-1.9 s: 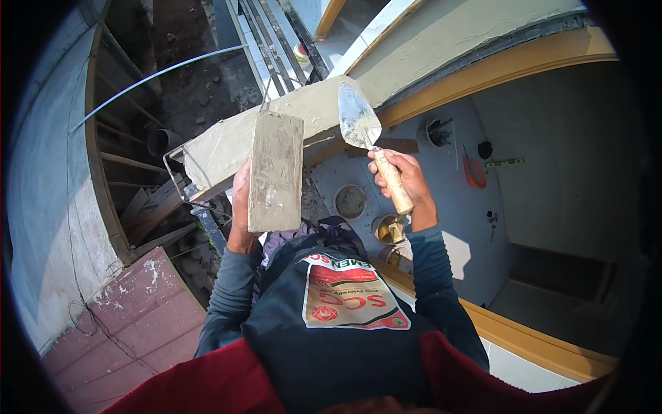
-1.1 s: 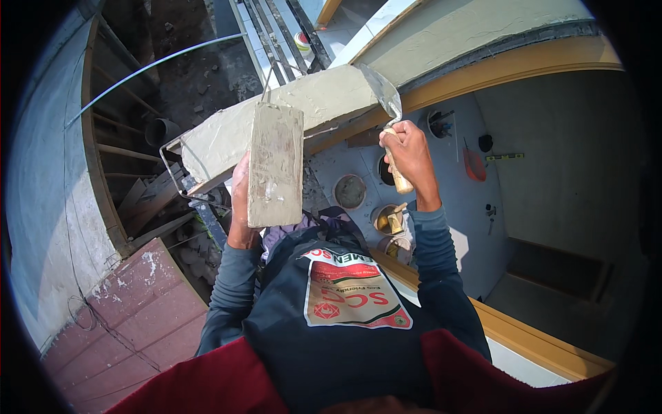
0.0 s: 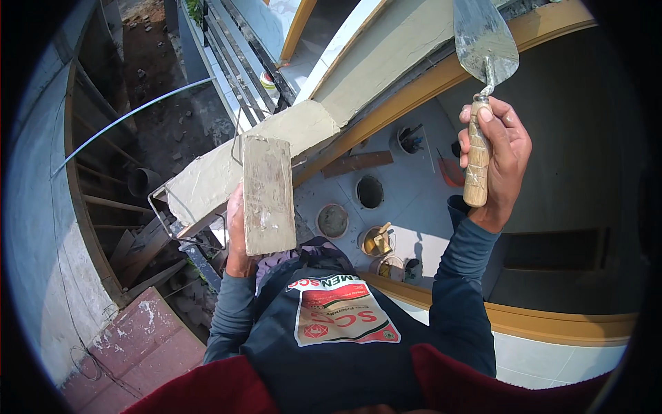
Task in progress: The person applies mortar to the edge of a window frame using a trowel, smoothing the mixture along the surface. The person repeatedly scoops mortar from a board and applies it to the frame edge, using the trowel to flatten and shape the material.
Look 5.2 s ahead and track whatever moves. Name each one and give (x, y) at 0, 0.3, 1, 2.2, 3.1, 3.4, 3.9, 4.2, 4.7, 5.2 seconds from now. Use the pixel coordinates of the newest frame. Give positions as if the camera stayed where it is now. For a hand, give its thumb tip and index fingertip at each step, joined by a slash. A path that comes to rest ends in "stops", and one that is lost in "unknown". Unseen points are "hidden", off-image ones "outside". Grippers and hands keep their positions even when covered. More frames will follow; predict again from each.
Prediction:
pointed steel trowel with wooden handle: (488, 58) (369, 122) (348, 175) (332, 178) (326, 146) (324, 149) (297, 147) (300, 181) (362, 160) (347, 165)
rectangular wooden plastering float: (268, 195) (275, 189) (277, 170) (286, 154) (234, 156) (233, 163) (249, 154) (245, 138) (252, 131) (255, 136)
left hand: (245, 191)/(261, 173) (254, 186)/(267, 168) (255, 169)/(273, 156) (267, 150)/(283, 139) (248, 165)/(244, 156) (244, 171)/(236, 160) (270, 162)/(251, 152) (267, 146)/(242, 137) (267, 140)/(242, 127) (277, 148)/(255, 131)
right hand: (476, 110)/(469, 104) (368, 159)/(372, 155) (369, 216)/(372, 197) (353, 224)/(354, 215) (328, 193)/(332, 178) (326, 193)/(331, 178) (346, 169)/(319, 178) (350, 193)/(327, 210) (372, 205)/(377, 187) (358, 211)/(363, 195)

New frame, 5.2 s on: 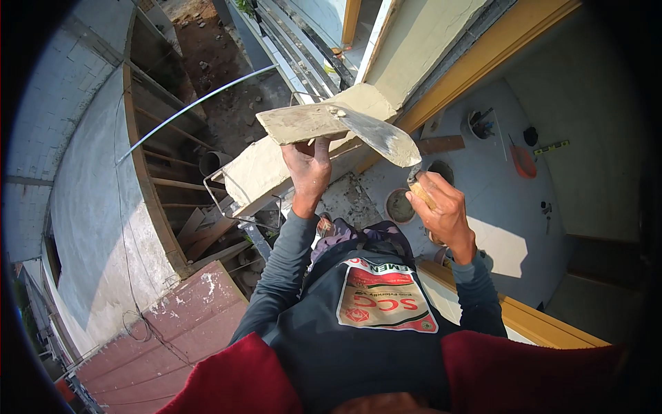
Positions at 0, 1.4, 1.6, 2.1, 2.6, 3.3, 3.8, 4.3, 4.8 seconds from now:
pointed steel trowel with wooden handle: (400, 149) (421, 146) (420, 139) (423, 131) (439, 145) (426, 135) (436, 86) (435, 106) (440, 83)
rectangular wooden plastering float: (305, 122) (336, 109) (341, 114) (349, 127) (339, 137) (357, 152) (346, 149) (328, 157) (332, 156)
left hand: (327, 132)/(305, 116) (339, 137)/(322, 118) (340, 142)/(323, 123) (346, 154)/(335, 129) (318, 145)/(329, 119) (329, 155)/(352, 130) (323, 162)/(339, 133) (310, 173)/(315, 142) (322, 176)/(320, 143)
right hand: (412, 197)/(417, 181) (445, 186)/(450, 170) (444, 180)/(448, 165) (439, 176)/(445, 161) (476, 180)/(475, 159) (461, 174)/(459, 152) (425, 135)/(428, 121) (430, 149)/(432, 139) (436, 129)/(441, 125)

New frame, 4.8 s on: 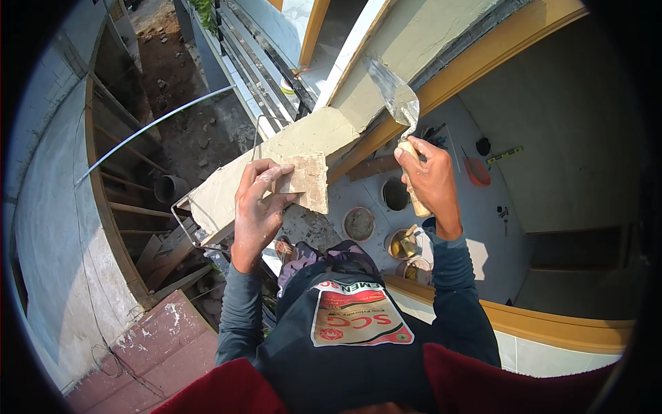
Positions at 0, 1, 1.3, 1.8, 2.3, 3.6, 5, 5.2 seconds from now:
pointed steel trowel with wooden handle: (404, 107) (429, 83) (411, 105) (411, 101) (550, 35) hidden (384, 127) (455, 76)
rectangular wooden plastering float: (301, 181) (303, 179) (299, 183) (301, 180) (296, 186) (293, 186) (281, 193) (282, 188)
left hand: (291, 201)/(289, 168) (298, 197)/(291, 167) (294, 201)/(286, 171) (299, 199)/(290, 171) (300, 200)/(289, 176) (291, 202)/(281, 175) (281, 207)/(266, 182) (280, 204)/(268, 178)
right hand: (401, 151)/(404, 147) (426, 132)/(428, 125) (411, 155)/(415, 145) (410, 146)/(411, 149) (535, 90)/(519, 71) unknown

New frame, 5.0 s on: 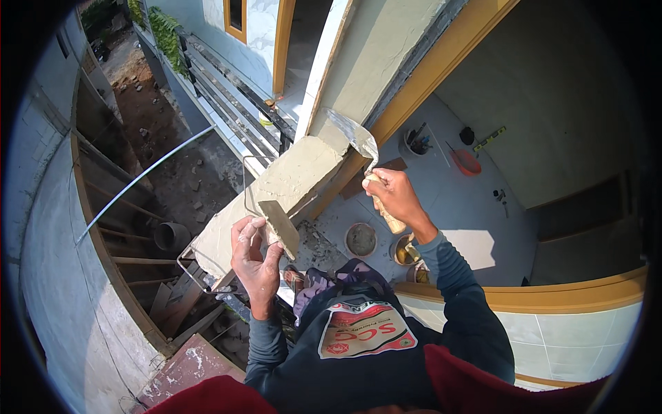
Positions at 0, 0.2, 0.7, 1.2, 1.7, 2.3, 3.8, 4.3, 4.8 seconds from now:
pointed steel trowel with wooden handle: (365, 145) (422, 83) (386, 140) (378, 156) (385, 152) (355, 188) (363, 195) (361, 179) (352, 196)
rectangular wooden plastering float: (279, 228) (279, 223) (271, 232) (266, 226) (295, 203) (281, 208) (271, 218) (267, 223) (262, 233)
left hand: (281, 241)/(263, 220) (280, 238)/(265, 215) (276, 244)/(256, 221) (278, 239)/(254, 218) (306, 218)/(285, 197) (291, 222)/(274, 204) (282, 232)/(265, 214) (278, 238)/(259, 220) (271, 246)/(253, 228)
right hand: (368, 184)/(367, 183) (424, 137)/(414, 133) (399, 175)/(385, 175) (396, 192)/(397, 175) (398, 197)/(387, 192) (370, 207)/(359, 217) (384, 211)/(371, 221) (364, 214)/(367, 204) (360, 226)/(364, 216)

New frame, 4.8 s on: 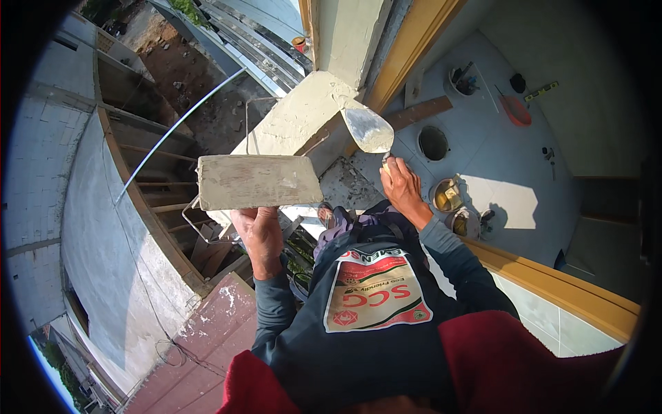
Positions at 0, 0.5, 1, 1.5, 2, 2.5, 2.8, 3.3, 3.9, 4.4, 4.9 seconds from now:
pointed steel trowel with wooden handle: (374, 137) (353, 127) (357, 119) (368, 121) (363, 122) (358, 127) (355, 130) (364, 117) (313, 138) (405, 150) (460, 227)
rectangular wooden plastering float: (259, 182) (245, 186) (251, 191) (249, 196) (249, 193) (247, 197) (248, 195) (246, 201) (219, 214) (286, 179) (465, 143)
left hand: (265, 196)/(251, 176) (255, 203)/(234, 181) (260, 209)/(241, 188) (257, 212)/(239, 191) (257, 207)/(246, 189) (257, 209)/(244, 189) (256, 210)/(240, 189) (255, 214)/(237, 194) (229, 231)/(204, 212) (285, 197)/(274, 168) (458, 147)/(458, 136)
right hand: (383, 170)/(387, 159) (381, 141)/(372, 155) (385, 127)/(382, 143) (389, 130)/(390, 147) (385, 130)/(388, 149) unknown

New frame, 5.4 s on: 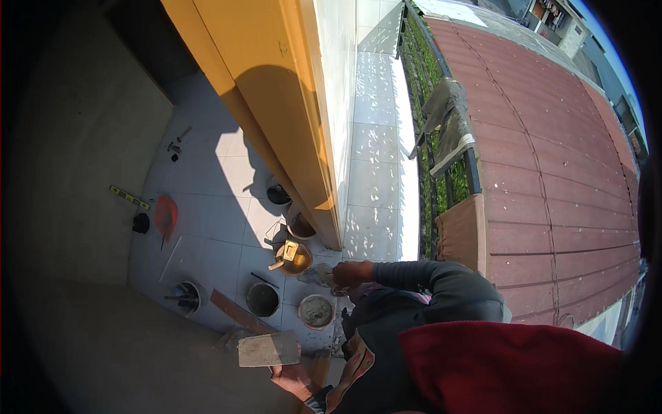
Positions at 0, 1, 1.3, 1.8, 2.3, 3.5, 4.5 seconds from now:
pointed steel trowel with wooden handle: (322, 274) (409, 262) (406, 231) (413, 211) (411, 221) (335, 262) (318, 301)
rectangular wooden plastering float: (269, 349) (302, 285) (312, 259) (349, 241) (357, 234) (326, 342) (415, 305)
left hand: (276, 362)/(269, 346) (296, 297)/(305, 279) (304, 268)/(317, 257) (359, 262)/(355, 250) (368, 252)/(361, 242) (331, 353)/(327, 337) (418, 315)/(416, 301)
right hand: (343, 285)/(344, 281) (406, 283)/(410, 280) (402, 256)/(406, 252) (416, 238)/(416, 233) (412, 246)/(412, 241) (354, 265)/(357, 258) (327, 295)/(326, 293)

